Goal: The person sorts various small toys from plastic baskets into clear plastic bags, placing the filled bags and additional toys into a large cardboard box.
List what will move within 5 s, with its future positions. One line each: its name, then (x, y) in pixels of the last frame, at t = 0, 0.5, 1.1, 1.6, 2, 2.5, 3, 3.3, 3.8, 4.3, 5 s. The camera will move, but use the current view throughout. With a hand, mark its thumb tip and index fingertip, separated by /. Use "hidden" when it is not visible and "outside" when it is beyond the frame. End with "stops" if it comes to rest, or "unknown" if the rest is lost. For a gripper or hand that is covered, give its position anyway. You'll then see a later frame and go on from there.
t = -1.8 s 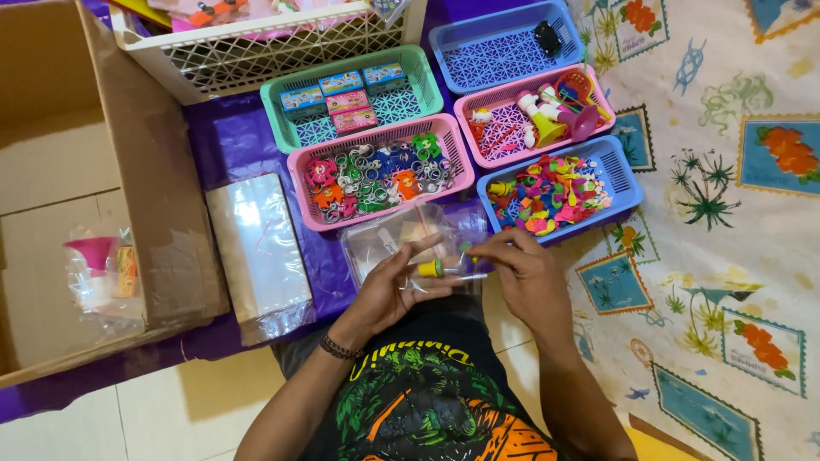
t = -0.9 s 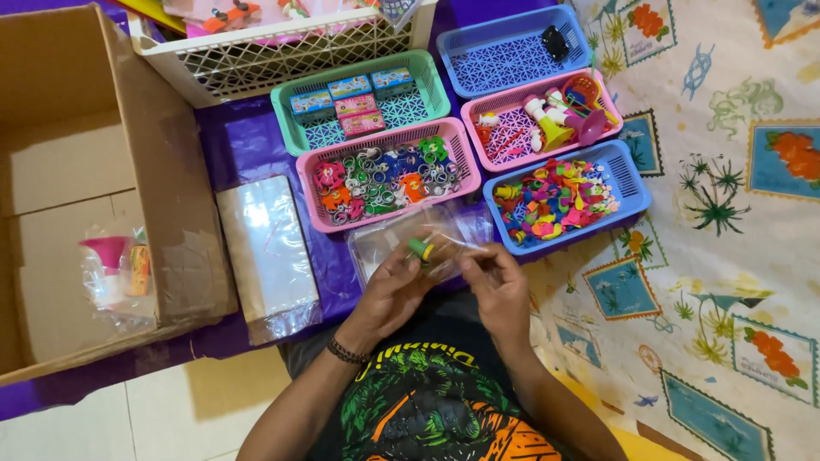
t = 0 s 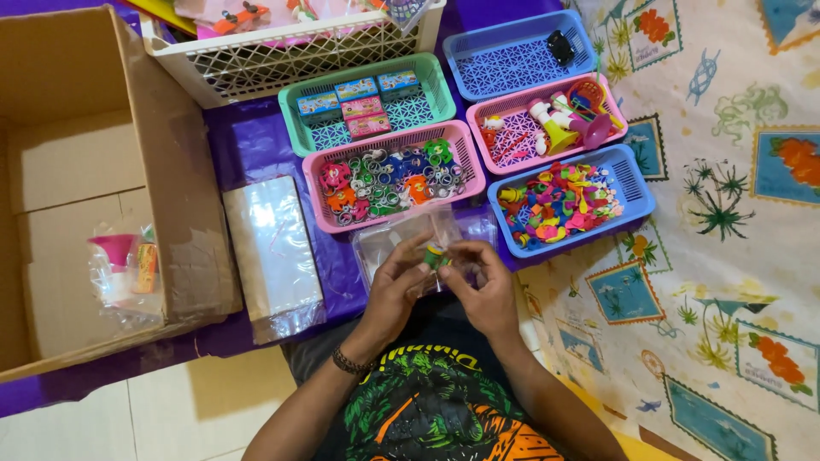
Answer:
clear plastic bag with green and yellow toys: (438, 259) (444, 270) (443, 272) (442, 277) (445, 282) (447, 289) (449, 291) (450, 291) (448, 289) (452, 286) (445, 292)
left hand: (432, 262)/(431, 228) (429, 258)/(434, 240) (428, 255)/(431, 242) (431, 259)/(425, 257) (441, 267)/(443, 250) (449, 272)/(448, 270) (452, 276)/(453, 269) (449, 277)/(453, 262) stops
right hand: (439, 267)/(451, 246) (470, 254)/(470, 250) (470, 249)/(471, 248) (467, 248)/(462, 242) (468, 249)/(463, 254) (447, 260)/(464, 230) (456, 251)/(464, 239) (452, 259)/(452, 252) (456, 261)/(455, 259) (483, 246)/(483, 246) (453, 264)/(453, 263)

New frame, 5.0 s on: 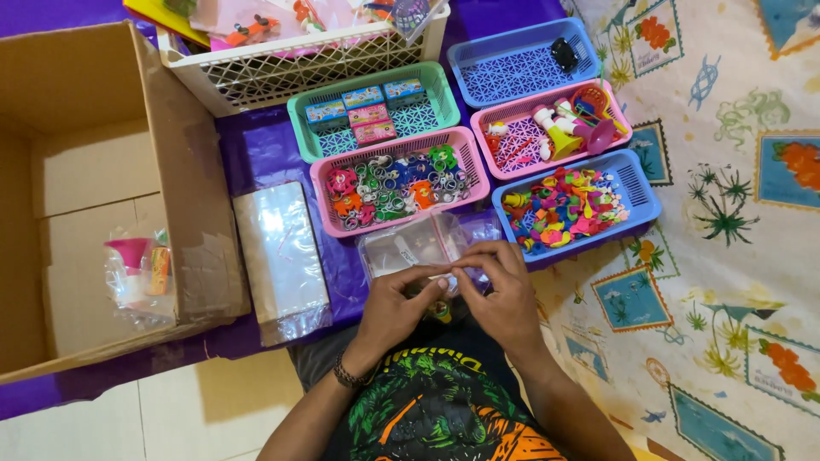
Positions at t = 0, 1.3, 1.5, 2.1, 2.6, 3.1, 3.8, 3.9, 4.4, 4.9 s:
clear plastic bag with green and yellow toys: (447, 295) (420, 278) (418, 276) (412, 271) (424, 274) (437, 273) (437, 272) (438, 273) (441, 286) (446, 288)
left hand: (449, 283)/(454, 266) (402, 253)/(411, 243) (396, 249)/(404, 241) (384, 245)/(394, 238) (406, 254)/(410, 248) (412, 255)/(427, 248) stops
right hand: (455, 266)/(455, 266) (450, 302)/(441, 299) (469, 285)/(459, 276) (424, 331)/(420, 326) (452, 270)/(460, 246) (471, 252)/(466, 251) (462, 251)/(463, 246) (464, 252)/(463, 245) (468, 259)/(468, 246) (473, 253)/(469, 241)

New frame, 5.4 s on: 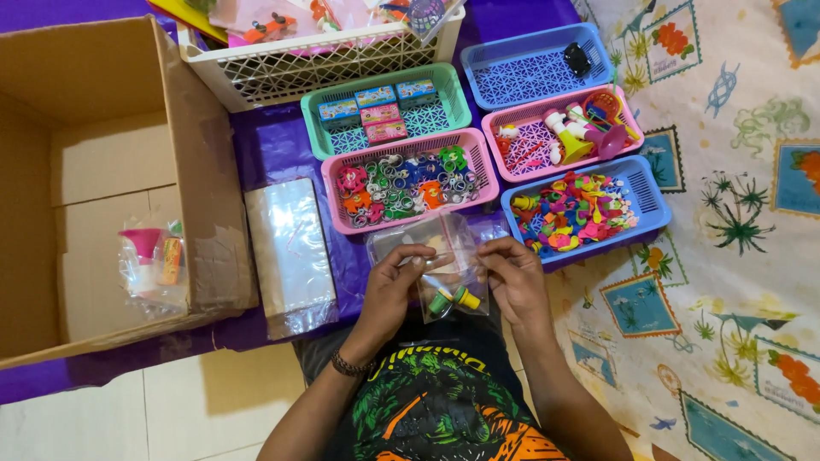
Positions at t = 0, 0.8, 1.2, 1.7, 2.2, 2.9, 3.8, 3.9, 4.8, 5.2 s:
left hand: (416, 259)/(428, 250) (420, 262)/(430, 257) (418, 261)/(431, 256) (426, 264)/(427, 265) (428, 274)/(430, 265) (433, 276)/(440, 254) (451, 278)/(450, 267) (450, 276)/(449, 266) (450, 277)/(441, 257) (450, 279)/(446, 269)
right hand: (483, 256)/(483, 249) (487, 255)/(486, 252) (488, 256)/(488, 256) (484, 262)/(482, 268) (485, 258)/(483, 268) (451, 274)/(458, 251) (449, 270)/(478, 226) (449, 275)/(467, 243) (461, 264)/(472, 265) (458, 267)/(466, 264)

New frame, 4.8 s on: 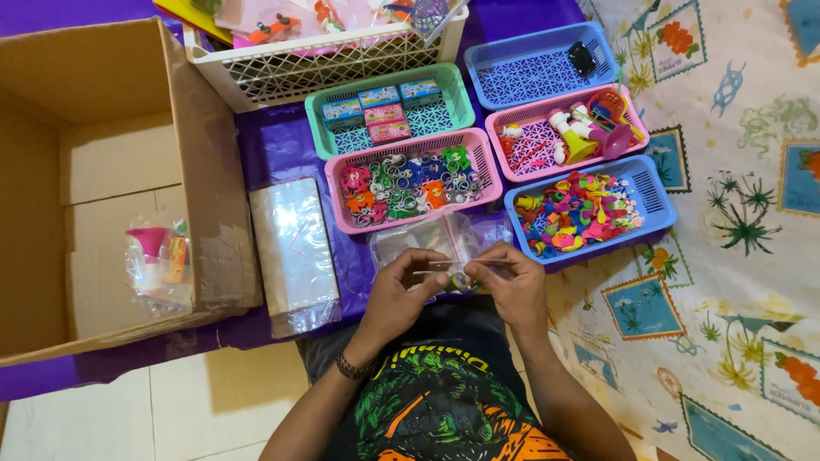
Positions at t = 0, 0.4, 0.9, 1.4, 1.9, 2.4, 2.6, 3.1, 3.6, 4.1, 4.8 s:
left hand: (452, 276)/(444, 256) (453, 278)/(449, 268) (453, 272)/(455, 258) (446, 262)/(448, 258) (439, 259)/(440, 252) (454, 272)/(450, 252) (451, 268)/(450, 255) (445, 267)/(446, 253) (450, 270)/(444, 258) (454, 268)/(444, 268) (459, 280)/(450, 257)
right hand: (464, 263)/(475, 264) (460, 266)/(469, 263) (466, 255)/(472, 254) (474, 251)/(479, 240) (476, 256)/(476, 249) (481, 253)/(481, 254) (485, 254)/(483, 255) (488, 250)/(487, 255) (488, 255)/(484, 253) (469, 254)/(464, 258) (465, 256)/(464, 255)

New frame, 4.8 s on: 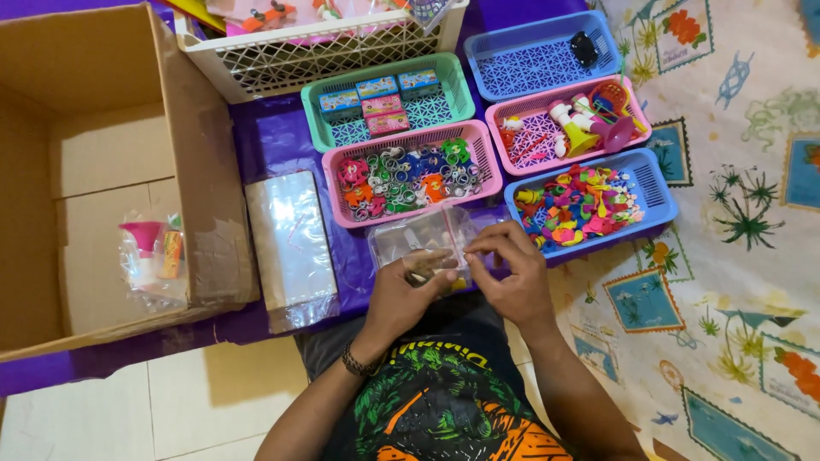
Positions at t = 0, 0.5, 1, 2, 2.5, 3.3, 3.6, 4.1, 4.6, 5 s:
clear plastic bag with green and yellow toys: (447, 271) (445, 271) (447, 270) (449, 265) (448, 264) (451, 267) (461, 258) (460, 263) (456, 269) (445, 272)
left hand: (463, 276)/(453, 252) (432, 246)/(447, 260) (419, 235)/(453, 261) (449, 259)/(443, 233) (449, 261)/(443, 235) (448, 263)/(445, 235) (425, 249)/(428, 227) (439, 256)/(438, 252) (452, 264)/(452, 257) (442, 258)/(442, 251)
right hand: (469, 252)/(468, 251) (465, 256)/(476, 225) (470, 245)/(471, 235) (473, 249)/(479, 222) (482, 248)/(483, 213) (464, 254)/(468, 241) (486, 239)/(487, 236) (483, 243)/(486, 240) (467, 255)/(471, 249) (453, 253)/(456, 254)

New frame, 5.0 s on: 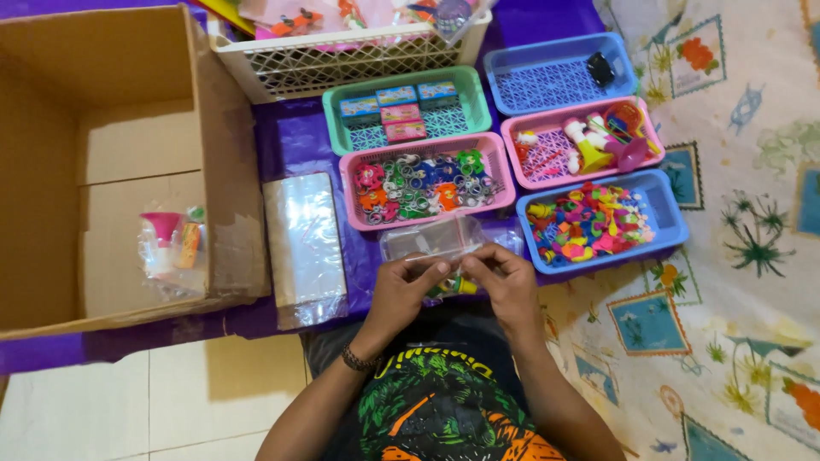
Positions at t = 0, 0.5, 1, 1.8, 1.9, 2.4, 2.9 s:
clear plastic bag with green and yellow toys: (452, 278) (303, 279) (150, 244) (179, 243) stops
left hand: (451, 263)/(451, 257) (264, 283)/(260, 253) (63, 305)/(96, 293) (54, 312)/(81, 299) (66, 319)/(99, 305) (430, 251)/(431, 235) (424, 242)/(420, 242)
right hand: (462, 260)/(465, 260) (323, 245)/(321, 237) (133, 221)/(136, 216) (194, 261)/(162, 265) (249, 273)/(234, 272) (501, 254)/(498, 243) (498, 256)/(494, 245)

